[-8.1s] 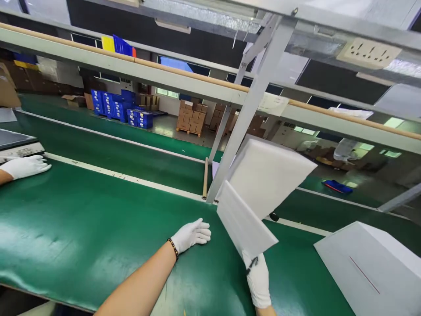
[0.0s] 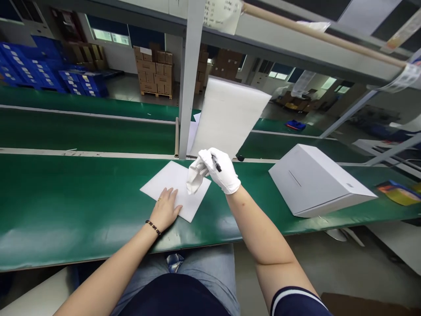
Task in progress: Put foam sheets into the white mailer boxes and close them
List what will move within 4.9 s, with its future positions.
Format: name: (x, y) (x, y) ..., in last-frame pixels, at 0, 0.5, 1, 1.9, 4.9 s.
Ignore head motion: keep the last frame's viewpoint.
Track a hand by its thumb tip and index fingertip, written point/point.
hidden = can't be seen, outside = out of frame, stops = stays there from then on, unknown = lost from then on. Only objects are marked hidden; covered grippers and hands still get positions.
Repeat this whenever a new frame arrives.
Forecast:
white foam sheet: (175, 190) (173, 186) (173, 186) (173, 186) (184, 178)
white mailer box: hidden (6, 184) (6, 184) (6, 184) (61, 187)
black pen: (216, 163) (194, 168) (196, 222) (180, 238) (203, 207)
loose white glove: (195, 175) (171, 207) (161, 216) (164, 228) hidden
left hand: (180, 205)/(178, 190) (162, 205)/(162, 208) (147, 232)/(148, 214) (165, 224)/(157, 239) (104, 196)/(95, 208)
right hand: (197, 149)/(203, 162) (176, 163)/(186, 171) (183, 207)/(184, 218) (166, 226)/(177, 232) (207, 196)/(204, 188)

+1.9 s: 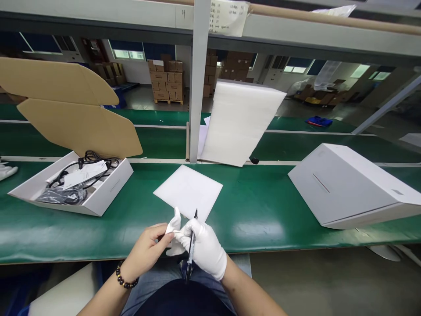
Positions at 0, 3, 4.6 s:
white foam sheet: (188, 192) (195, 182) (170, 189)
white mailer box: (74, 184) (88, 191) (178, 217)
black pen: (191, 246) (214, 214) (217, 219)
left hand: (176, 230)/(168, 244) (121, 199)/(114, 210) (147, 216)/(147, 220)
right hand: (177, 232)/(188, 239) (219, 202)/(215, 193) (216, 208)/(207, 202)

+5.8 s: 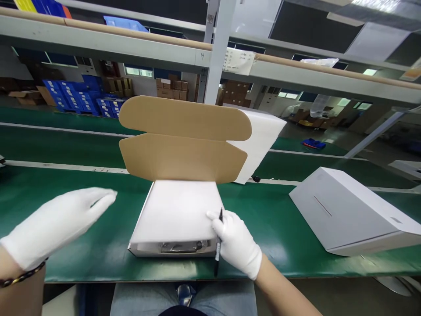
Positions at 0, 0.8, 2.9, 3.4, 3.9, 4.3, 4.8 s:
white foam sheet: (179, 213) (179, 219) (180, 224) hidden hidden hidden hidden
white mailer box: (179, 221) (179, 221) (181, 223) (178, 220) (180, 228) (180, 212) (188, 197)
black pen: (218, 242) (197, 209) (228, 185) (217, 195) (201, 225) (200, 231) (216, 214)
left hand: (126, 195)/(127, 190) (185, 219)/(184, 196) (143, 242)/(149, 230) unknown
right hand: (221, 231)/(206, 215) (187, 220)/(197, 191) (219, 174)/(220, 183) (205, 190)/(211, 190) (193, 243)/(189, 206) (196, 245)/(195, 220) (206, 209)/(213, 203)

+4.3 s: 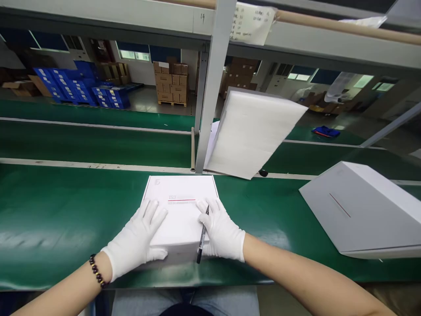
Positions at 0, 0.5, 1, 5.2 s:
white mailer box: (180, 215) (188, 200) (188, 196) (272, 192)
black pen: (203, 235) (220, 216) (221, 221) (223, 233)
left hand: (164, 247)/(164, 210) (173, 211)/(163, 185) (162, 208)/(161, 201) (169, 189)/(176, 193)
right hand: (198, 250)/(197, 222) (209, 210)/(216, 203) (215, 216)/(224, 214) (226, 205)/(226, 207)

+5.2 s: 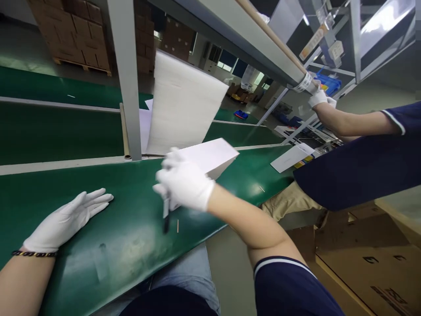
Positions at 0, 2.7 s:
left hand: (88, 187)/(105, 189) (50, 242)/(50, 245)

